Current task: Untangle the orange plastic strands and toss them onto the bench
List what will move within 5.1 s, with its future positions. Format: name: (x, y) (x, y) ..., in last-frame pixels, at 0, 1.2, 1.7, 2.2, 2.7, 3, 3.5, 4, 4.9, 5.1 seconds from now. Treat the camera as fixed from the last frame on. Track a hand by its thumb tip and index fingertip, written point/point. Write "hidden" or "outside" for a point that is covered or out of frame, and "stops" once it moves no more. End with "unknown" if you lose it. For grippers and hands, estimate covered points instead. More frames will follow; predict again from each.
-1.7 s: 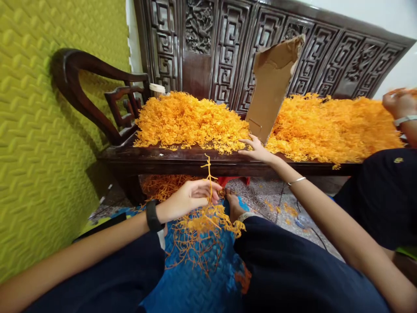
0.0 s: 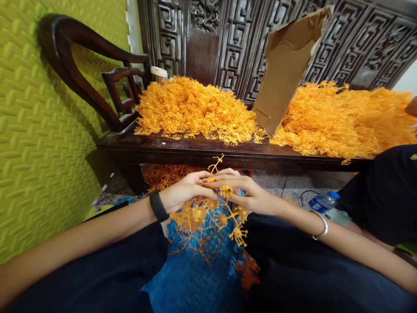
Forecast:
orange plastic branch with sprigs: (210, 204) (202, 220) (196, 223) (197, 227) (207, 233) (208, 212) (193, 188) (196, 189) (195, 198) (197, 203)
left hand: (220, 198)/(221, 180) (218, 215)/(220, 209) (216, 220)/(218, 213) (217, 250)/(225, 245) (221, 240)/(238, 234) (225, 206)/(232, 199) (202, 165)/(203, 154) (207, 165)/(205, 155) (215, 186)/(211, 188) (214, 187)/(212, 190)
right hand: (222, 195)/(206, 186) (244, 199)/(225, 210) (242, 199)/(226, 213) (245, 207)/(232, 231) (236, 162)/(226, 166) (241, 139)/(239, 136) (221, 168)/(216, 170) (227, 179)/(221, 184) (222, 188)/(216, 194) (223, 191)/(218, 195)

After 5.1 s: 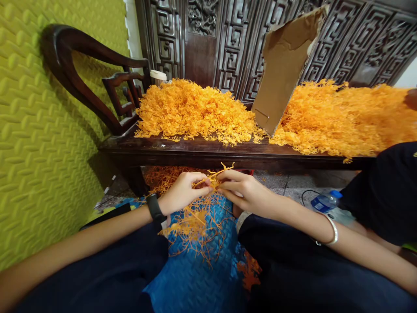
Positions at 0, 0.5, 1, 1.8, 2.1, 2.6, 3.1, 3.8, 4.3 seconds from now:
orange plastic branch with sprigs: (195, 204) (192, 217) (202, 227) (212, 231) (199, 205) (212, 200) (207, 191) (200, 193) (197, 192)
small orange plastic sprig: hidden hidden hidden (250, 230) (272, 183) hidden hidden hidden hidden
left hand: (213, 188)/(211, 191) (220, 202)/(215, 204) (233, 229)/(226, 230) (238, 233)/(229, 235) (216, 200)/(210, 204) (228, 182)/(226, 182) (216, 180)/(217, 167) (211, 182)/(213, 163) (214, 188)/(213, 178)
right hand: (221, 192)/(217, 196) (223, 208)/(222, 214) (250, 234)/(257, 248) (265, 242)/(287, 246) (277, 193)/(277, 205) (256, 135)/(248, 132) (249, 137)/(245, 136) (222, 179)/(212, 172) (220, 182)/(219, 184)

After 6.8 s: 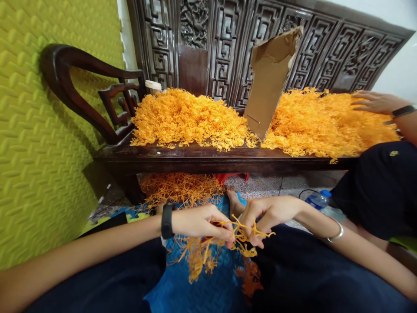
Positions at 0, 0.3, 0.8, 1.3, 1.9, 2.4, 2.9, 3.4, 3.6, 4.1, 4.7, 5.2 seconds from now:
orange plastic branch with sprigs: (214, 242) (205, 241) (207, 201) (186, 196) (189, 199) (194, 194) (190, 208) (187, 212) (191, 207) (191, 233) (209, 233) (198, 203)
small orange plastic sprig: hidden (266, 222) (257, 151) hidden hidden hidden hidden hidden hidden hidden hidden hidden
left hand: (240, 241)/(230, 252) (225, 235)/(217, 247) (218, 179)/(223, 185) (201, 166)/(192, 174) (210, 184)/(201, 178) (208, 183)/(200, 198) (201, 177)/(206, 184) (208, 187)/(205, 182) (209, 190)/(211, 183) (209, 200)/(209, 202) (234, 241)/(229, 238) (217, 205)/(217, 201)
right hand: (251, 242)/(262, 252) (269, 232)/(275, 240) (254, 155)/(250, 148) (241, 144)/(239, 139) (211, 184)/(218, 184) (215, 187)/(220, 187) (223, 183)/(217, 183) (211, 191)/(208, 196) (211, 191)/(209, 197) (219, 203)/(221, 211) (249, 229)/(252, 237) (241, 177)/(234, 174)

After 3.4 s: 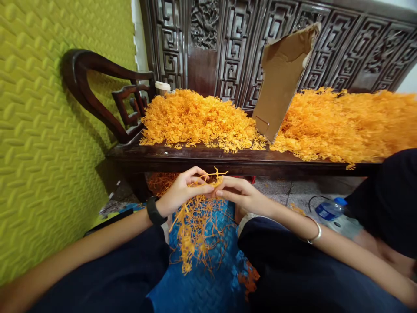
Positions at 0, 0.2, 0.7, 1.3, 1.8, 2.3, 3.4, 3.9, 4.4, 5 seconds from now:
orange plastic branch with sprigs: (192, 213) (196, 209) (195, 236) (213, 236) (203, 205) (193, 207) (196, 208) (191, 207) (189, 220) (189, 245)
left hand: (214, 189)/(211, 183) (215, 193)/(217, 186) (215, 203)/(215, 205) (239, 247)/(234, 243) (223, 208)/(222, 204) (216, 207)/(217, 200) (213, 194)/(211, 194) (211, 192)/(202, 198) (213, 218)/(209, 221) (218, 254)/(210, 260)
right hand: (217, 194)/(213, 199) (216, 193)/(215, 199) (225, 206)/(227, 214) (255, 235)/(258, 243) (248, 180)/(240, 176) (254, 147)/(252, 146) (215, 187)/(214, 184) (215, 196)/(216, 187) (215, 224)/(220, 227) (238, 256)/(252, 260)

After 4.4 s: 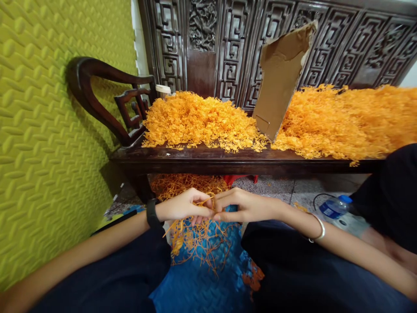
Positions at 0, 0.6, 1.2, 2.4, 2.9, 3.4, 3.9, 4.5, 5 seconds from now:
orange plastic branch with sprigs: (192, 219) (192, 243) (204, 199) (197, 205) (199, 204) (195, 207) (198, 212) (207, 227) (204, 225)
left hand: (215, 217)/(212, 220) (221, 251)/(214, 258) (214, 177)/(223, 177) (200, 169)/(211, 161) (210, 183)/(216, 179) (209, 183)/(210, 187) (210, 190)/(209, 193) (220, 210)/(217, 209) (214, 205)/(210, 210)
right hand: (218, 222)/(223, 226) (242, 253)/(255, 258) (247, 157)/(247, 157) (205, 187)/(198, 185) (210, 196)/(205, 196) (212, 197)/(202, 193) (207, 205)/(209, 206) (229, 224)/(234, 225) (238, 234)/(247, 229)

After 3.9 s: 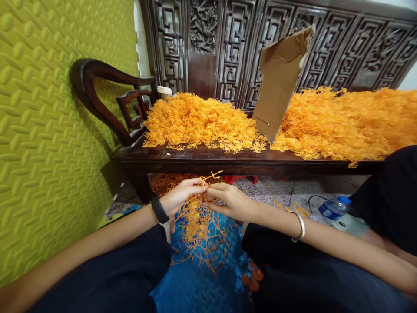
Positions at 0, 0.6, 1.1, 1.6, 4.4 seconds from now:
orange plastic branch with sprigs: (197, 210) (206, 225) (203, 223) (199, 221) hidden
left hand: (209, 189)/(208, 192) (219, 208)/(216, 208) (213, 204)/(209, 208) (217, 220)/(214, 223) unknown
right hand: (206, 204)/(208, 205) (227, 222)/(233, 224) (236, 233)/(246, 227) (244, 148)/(242, 141) (161, 254)/(153, 223)

